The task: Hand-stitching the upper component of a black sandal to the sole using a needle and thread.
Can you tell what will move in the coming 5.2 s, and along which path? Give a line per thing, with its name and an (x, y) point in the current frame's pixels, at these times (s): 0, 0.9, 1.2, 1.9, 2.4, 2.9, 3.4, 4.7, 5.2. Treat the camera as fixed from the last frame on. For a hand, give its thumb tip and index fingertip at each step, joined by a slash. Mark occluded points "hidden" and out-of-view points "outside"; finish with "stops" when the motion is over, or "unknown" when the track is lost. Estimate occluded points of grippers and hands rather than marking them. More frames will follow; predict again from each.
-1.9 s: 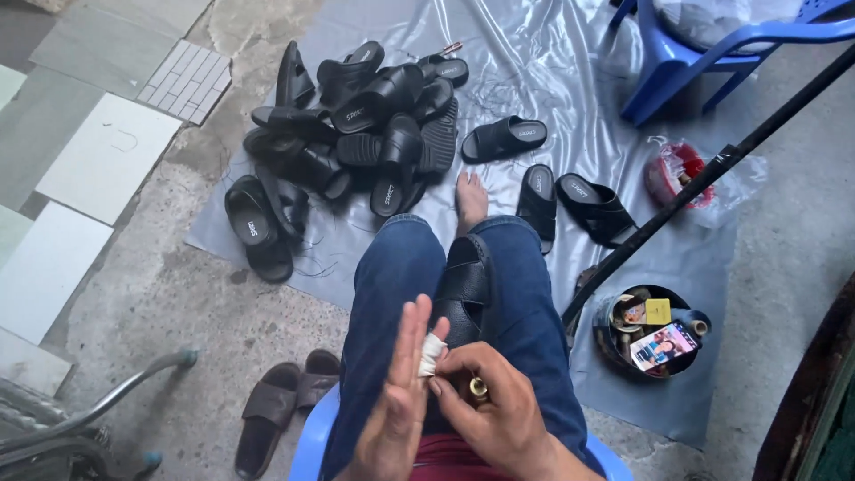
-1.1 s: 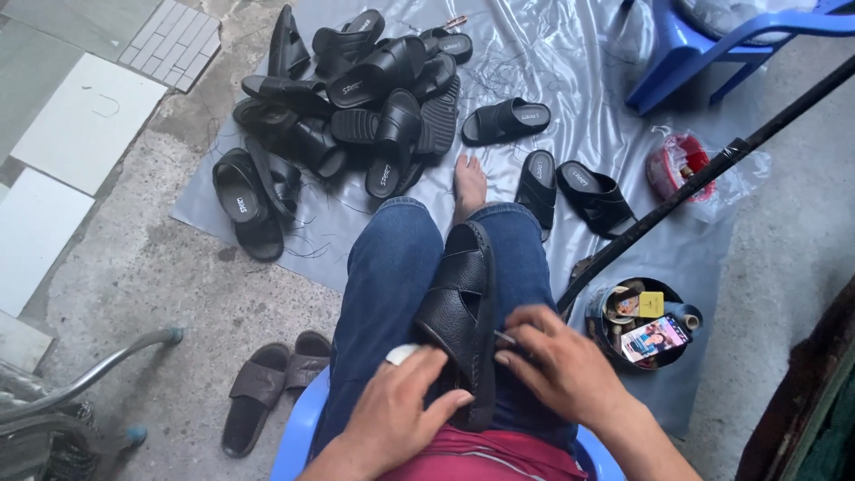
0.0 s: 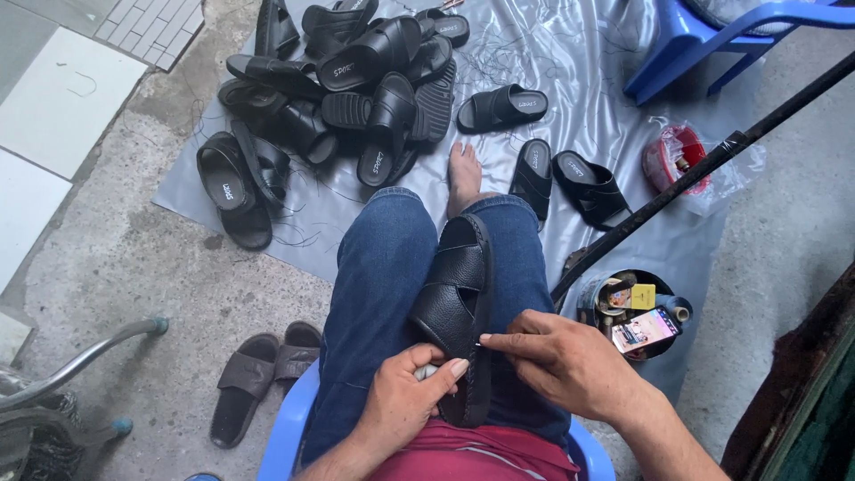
black cross-strap sandal: (457, 315) (459, 315) (454, 311) (450, 306) (473, 313) (484, 314) (493, 313) (453, 315) (448, 315)
brass-handled stitching awl: (485, 346) hidden hidden hidden (527, 351) hidden hidden hidden hidden
left hand: (462, 363)/(455, 373) (472, 370)/(470, 374) (476, 369)/(470, 378) (472, 364)/(463, 380) (515, 405)/(512, 373) (530, 395)/(537, 378) (550, 402)/(559, 383) (441, 355)/(426, 356) (438, 367)/(465, 332)
right hand: (516, 358)/(479, 340) (513, 367)/(485, 341) (505, 363)/(482, 338) (485, 352)/(478, 338) (523, 346)/(522, 335) (531, 340)/(528, 339) (537, 338)/(532, 339) (484, 353)/(475, 342) (532, 370)/(488, 337)

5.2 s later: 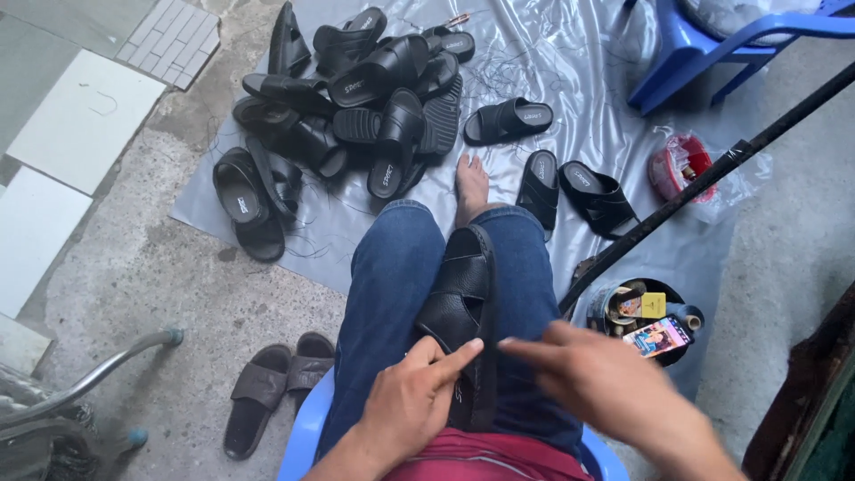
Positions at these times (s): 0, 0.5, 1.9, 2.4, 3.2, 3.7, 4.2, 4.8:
brass-handled stitching awl: hidden hidden hidden (538, 367) (537, 378) (532, 381) (513, 375) (488, 353)
left hand: (453, 374)/(479, 340) (481, 375)/(488, 359) (454, 397)/(453, 381) (385, 444)/(403, 463) (454, 375)/(456, 399) (330, 365)/(320, 351) (457, 392)/(449, 354) (472, 373)/(470, 374)
right hand: (545, 377)/(501, 345) (536, 404)/(501, 361) (556, 360)/(561, 323) (509, 360)/(510, 356) (502, 364)/(501, 357) (500, 376)/(496, 372) (496, 385)/(495, 365) (525, 375)/(485, 348)

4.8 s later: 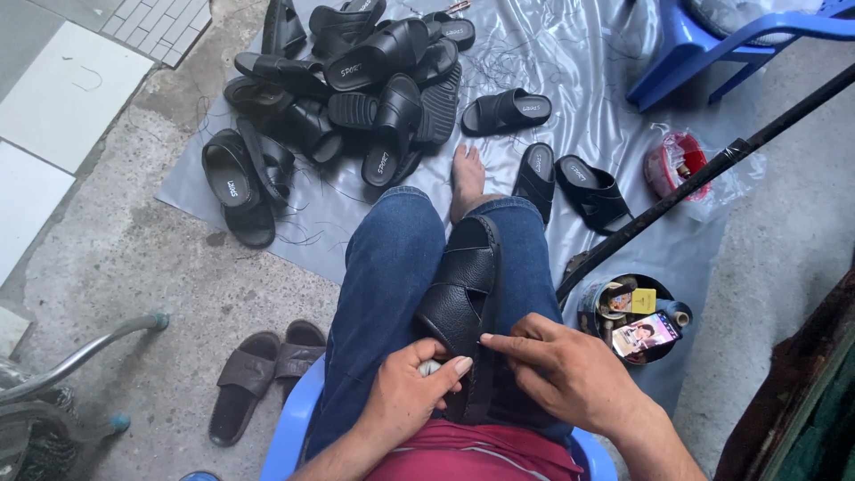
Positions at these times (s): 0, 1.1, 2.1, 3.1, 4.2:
brass-handled stitching awl: (484, 343) hidden hidden (554, 363) outside
left hand: (466, 363)/(464, 364) (484, 369)/(480, 369) (445, 365)/(436, 354) (485, 355)/(487, 345) (478, 390)/(484, 381)
right hand: (520, 365)/(481, 337) (499, 363)/(493, 347) (498, 354)/(486, 347) (533, 373)/(507, 327) outside

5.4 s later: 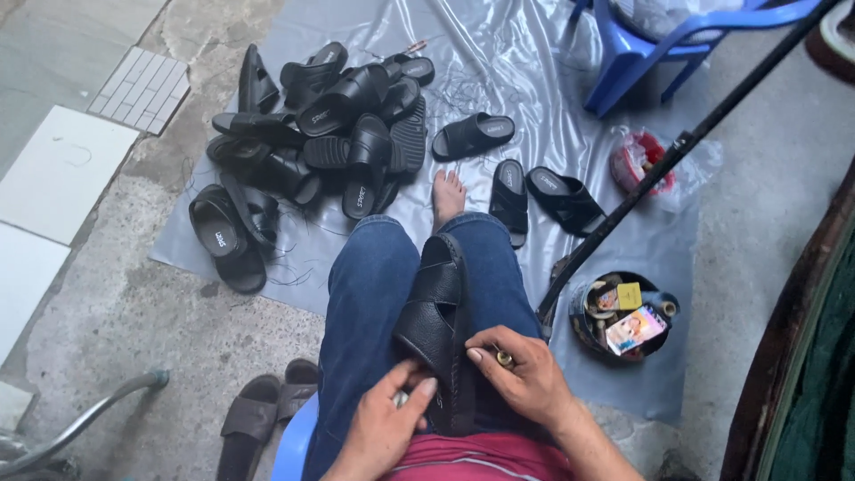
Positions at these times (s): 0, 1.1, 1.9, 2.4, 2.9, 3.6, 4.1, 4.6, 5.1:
black cross-strap sandal: (437, 334) (432, 332) (440, 326) (469, 337) (464, 338) (474, 326) (461, 317) (445, 343) (449, 335)
brass-handled stitching awl: (504, 358) (499, 376) (505, 366) hidden hidden hidden (527, 337) (514, 398) (531, 382)
left hand: (429, 385)/(430, 363) (319, 382)/(317, 363) (429, 382)/(444, 355) (431, 393)/(428, 346) (420, 389)/(424, 350) (443, 366)/(430, 323) (429, 365)/(421, 331) (418, 402)/(418, 375) (461, 395)/(456, 374)
right hand: (473, 353)/(469, 348) (469, 377)/(471, 374) (478, 366)/(494, 338) (522, 346)/(510, 343) (522, 348)/(507, 342) (540, 338)/(518, 325) (515, 344)/(496, 329) (485, 377)/(473, 362) (504, 382)/(491, 354)

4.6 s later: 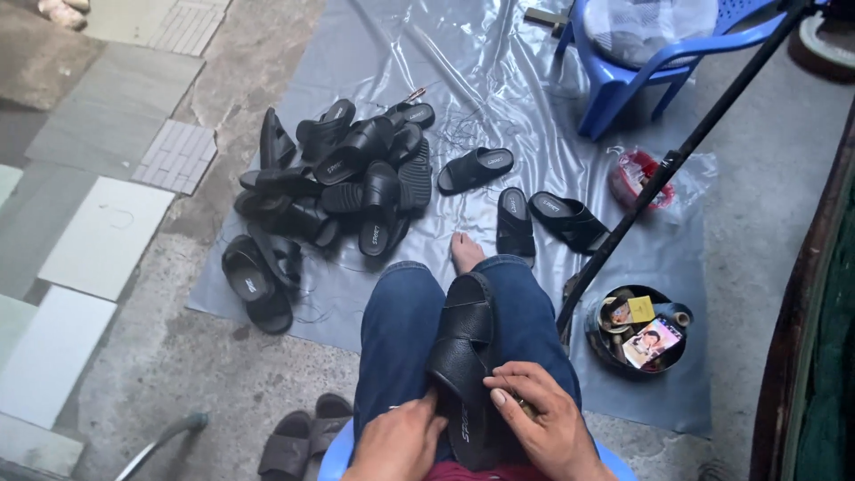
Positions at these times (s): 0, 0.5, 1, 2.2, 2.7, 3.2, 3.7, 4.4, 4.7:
black cross-strap sandal: (462, 363) (464, 356) (454, 351) (458, 348) (456, 347) (458, 346) (457, 345) (455, 343) (467, 340)
brass-handled stitching awl: (526, 408) (539, 392) (479, 371) (480, 366) (478, 367) hidden hidden hidden hidden
left hand: (443, 419)/(441, 395) (480, 409)/(474, 391) (465, 391)/(463, 395) (465, 386)/(467, 395) (463, 387)/(466, 394) (473, 391)/(468, 407) (479, 391)/(470, 407) (476, 389)/(470, 403) (510, 415)/(500, 383)
right hand: (499, 391)/(487, 378) (515, 393)/(502, 370) (506, 383)/(478, 368) (508, 375)/(476, 361) (507, 375)/(475, 361) (505, 382)/(482, 364) (501, 383)/(482, 363) (486, 372)/(477, 360) (513, 362)/(510, 356)

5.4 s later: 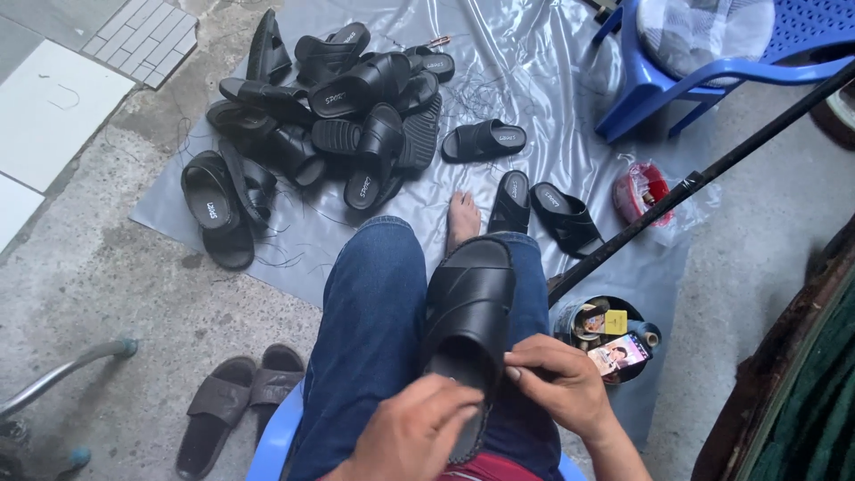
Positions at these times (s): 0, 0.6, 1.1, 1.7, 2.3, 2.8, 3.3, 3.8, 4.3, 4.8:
black cross-strap sandal: (468, 341) (451, 340) (447, 354) (443, 354) (455, 357) (458, 350) (453, 347) (451, 349) (458, 354) (459, 357)
brass-handled stitching awl: hidden hidden hidden hidden hidden (533, 421) (501, 397) (521, 414) (526, 402) (532, 391)
left hand: (471, 410)/(478, 392) (388, 426)/(402, 422) (423, 402)/(427, 393) (433, 404)/(423, 407) (436, 409)/(427, 386) (472, 400)/(474, 394) (463, 406)/(470, 399) (462, 415)/(469, 407) (458, 423)/(460, 412) (425, 432)/(438, 428)
right hand: (510, 370)/(505, 359) (485, 384)/(474, 369) (487, 394)/(477, 381) (478, 395)/(470, 379) (550, 404)/(510, 361) (501, 443)/(493, 355) (492, 394)/(493, 384) (498, 416)/(492, 414) (607, 367)/(599, 339) (502, 381)/(498, 373)

